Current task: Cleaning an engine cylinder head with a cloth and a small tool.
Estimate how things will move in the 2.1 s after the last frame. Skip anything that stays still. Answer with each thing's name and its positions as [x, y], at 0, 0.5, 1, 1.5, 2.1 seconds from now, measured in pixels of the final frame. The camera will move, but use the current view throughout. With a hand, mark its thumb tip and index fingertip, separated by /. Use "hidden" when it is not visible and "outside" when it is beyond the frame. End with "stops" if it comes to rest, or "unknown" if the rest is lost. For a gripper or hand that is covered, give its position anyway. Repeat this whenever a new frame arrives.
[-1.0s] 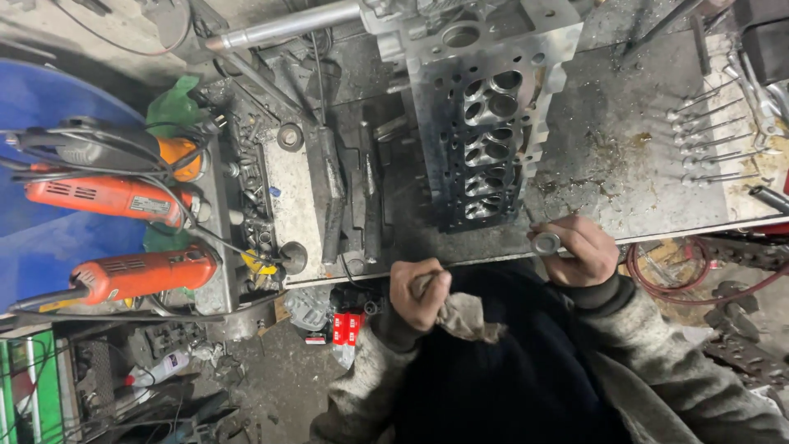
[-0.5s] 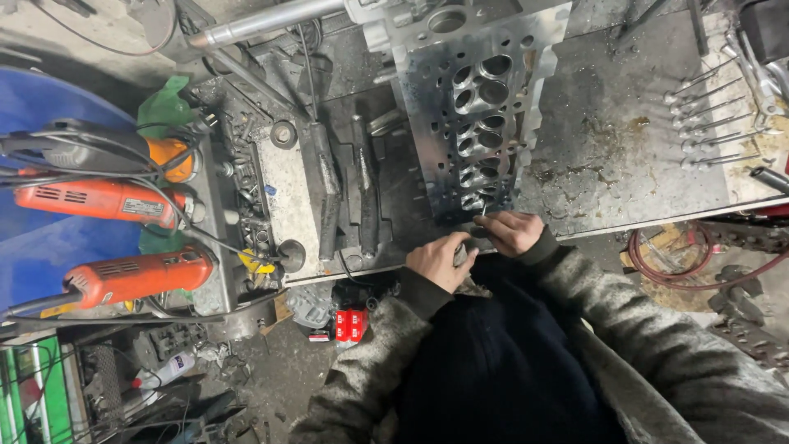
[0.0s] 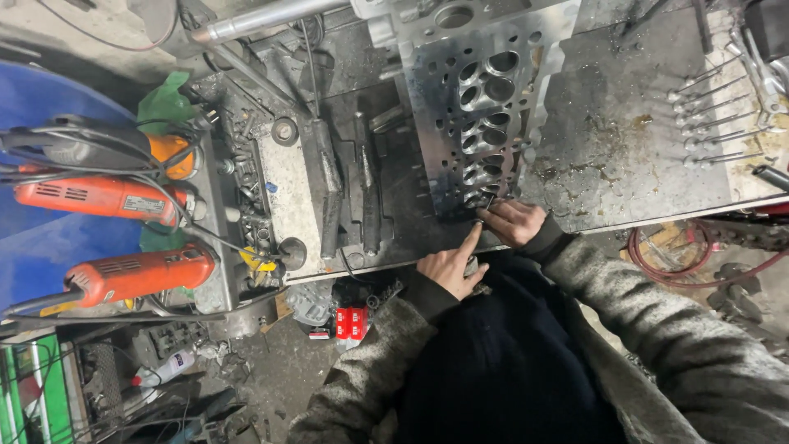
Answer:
dirty grey cloth: [475, 276] [476, 277] [486, 290] [525, 258] [506, 255]
steel engine valve: [481, 216] [479, 218] [483, 216] [481, 199] hidden
small dark flashlight: [772, 176] [772, 176] [772, 176] [772, 176] [744, 168]
left hand: [487, 269]/[477, 220] [487, 272]/[476, 225] [493, 287]/[472, 227] [520, 223]/[468, 194] [506, 228]/[488, 215]
right hand: [489, 222]/[481, 208] [488, 222]/[477, 208] [518, 220]/[509, 206] [728, 192]/[742, 186] [746, 158]/[747, 158]

